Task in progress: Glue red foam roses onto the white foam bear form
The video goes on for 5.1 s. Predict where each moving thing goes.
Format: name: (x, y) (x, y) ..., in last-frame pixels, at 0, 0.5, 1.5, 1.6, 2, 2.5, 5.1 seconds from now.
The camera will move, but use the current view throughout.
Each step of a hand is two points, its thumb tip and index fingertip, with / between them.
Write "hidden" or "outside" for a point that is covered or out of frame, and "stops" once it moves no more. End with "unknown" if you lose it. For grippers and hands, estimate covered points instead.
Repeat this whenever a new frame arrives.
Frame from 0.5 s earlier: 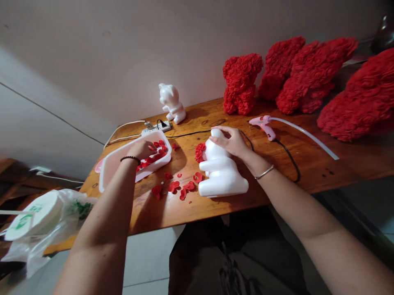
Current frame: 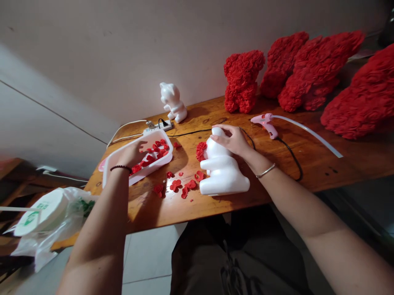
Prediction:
white foam bear partly covered with red roses: (221, 166) (221, 167) (222, 168) (223, 168) (222, 168) (221, 169) (229, 169)
left hand: (151, 154)/(149, 146) (151, 147)/(150, 149) (200, 154)/(199, 158) (199, 154)/(198, 158) (201, 153)/(199, 157) (202, 153)/(199, 157) (153, 157)/(149, 156)
right hand: (210, 137)/(212, 129) (210, 137)/(211, 129) (208, 139)/(210, 129) (208, 139)/(210, 129) (207, 140)/(209, 132) (207, 141)/(209, 133) (226, 127)/(214, 125)

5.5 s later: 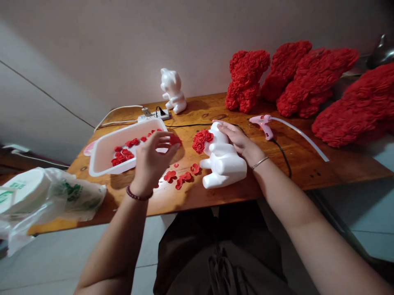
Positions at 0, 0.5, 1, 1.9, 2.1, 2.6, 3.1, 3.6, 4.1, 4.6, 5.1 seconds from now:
pink hot glue gun: (262, 123) (262, 123) (262, 123) (262, 123) (262, 123) (262, 123) (262, 120) (262, 120) (253, 99) (227, 130) (224, 131)
red foam rose: (174, 140) (193, 154) (172, 143) (179, 138) (188, 142) (189, 141) (187, 140) (187, 137) (181, 137) (186, 140) (186, 140)
left hand: (178, 147)/(173, 138) (197, 158)/(190, 150) (173, 149)/(168, 146) (182, 143)/(179, 138) (190, 145)/(182, 145) (191, 145)/(184, 148) (190, 145)/(183, 145) (189, 139)/(189, 135) (182, 138)/(182, 136) (184, 142)/(185, 139) (183, 142)/(184, 139)
right hand: (217, 125)/(213, 123) (214, 129)/(211, 126) (215, 129)/(211, 126) (216, 130)/(213, 128) (213, 132)/(212, 128) (222, 126)/(219, 124) (249, 131)/(256, 130) (261, 127)/(264, 127) (237, 110)/(240, 114) (214, 144)/(215, 142) (211, 145)/(213, 144)

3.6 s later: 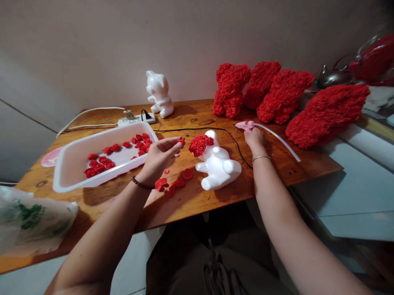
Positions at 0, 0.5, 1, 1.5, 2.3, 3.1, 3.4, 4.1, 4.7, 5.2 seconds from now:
white foam bear partly covered with red roses: (216, 161) (216, 161) (216, 161) (216, 161) (216, 161) (216, 161) (216, 161) (216, 161) (216, 164) (204, 166)
pink hot glue gun: (247, 126) (243, 107) (223, 134) (221, 135) (223, 137) (257, 120) hidden hidden (252, 131) (252, 131)
red foam rose: (182, 142) (176, 141) (181, 145) (181, 145) (180, 145) (178, 144) (179, 143) (185, 148) (185, 146) (193, 152)
left hand: (185, 144)/(183, 140) (177, 143)/(177, 141) (179, 147)/(180, 144) (178, 147)/(180, 143) (179, 148)/(181, 145) (178, 146)/(177, 144) (178, 145)/(178, 143) (185, 149)/(185, 152) (186, 147)/(184, 151) (193, 156)/(191, 154)
right hand: (247, 132)/(249, 133) (230, 117)/(232, 120) (212, 148)/(212, 147) (210, 149)/(210, 148) (213, 150)/(208, 143) (246, 125)/(249, 129) unknown

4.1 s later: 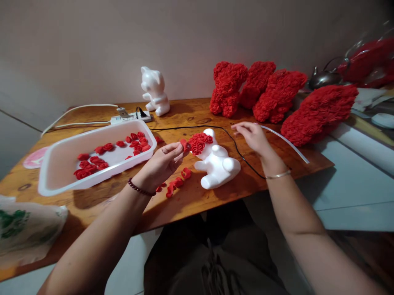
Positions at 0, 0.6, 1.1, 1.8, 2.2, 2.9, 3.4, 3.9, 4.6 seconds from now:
white foam bear partly covered with red roses: (215, 160) (216, 162) (203, 164) (203, 164) (204, 164) (200, 165) stops
red foam rose: (185, 146) (184, 143) (192, 151) (193, 152) (194, 151) (189, 151) stops
left hand: (184, 147)/(184, 150) (185, 145)/(183, 149) (192, 154)/(190, 153) (193, 155)/(190, 156) (193, 156)/(191, 157) (190, 157)/(186, 160) (189, 158)/(192, 153) (187, 154)/(191, 151) (185, 153)/(189, 151)
right hand: (235, 128)/(230, 129) (204, 131)/(206, 135) (204, 133)/(207, 138) (204, 134)/(206, 139) (203, 134)/(206, 139) (203, 135)/(209, 141) (203, 135)/(208, 141) (202, 136)/(207, 141) (201, 138)/(208, 141)

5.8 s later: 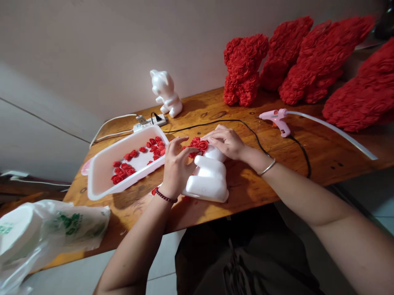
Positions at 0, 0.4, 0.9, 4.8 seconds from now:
white foam bear partly covered with red roses: (209, 170) (211, 171) (211, 172) (220, 174)
left hand: (195, 157)/(199, 152) (183, 144)/(187, 142) (190, 146)/(193, 146) (213, 167)/(212, 166)
right hand: (208, 140)/(201, 144) (206, 141)/(203, 138) (204, 149)/(204, 141) unknown

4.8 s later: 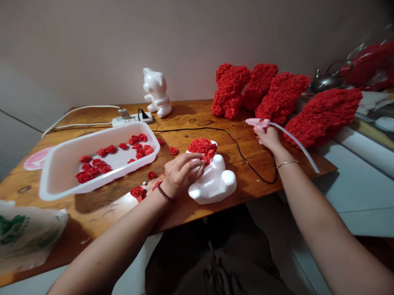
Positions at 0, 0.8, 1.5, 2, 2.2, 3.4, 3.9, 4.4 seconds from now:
pink hot glue gun: hidden (250, 141) (236, 152) (236, 151) (237, 151) (255, 126) (251, 130) (252, 132)
red foam rose: (203, 161) (195, 149) stops
left hand: (204, 166)/(204, 164) (193, 149)/(194, 144) stops

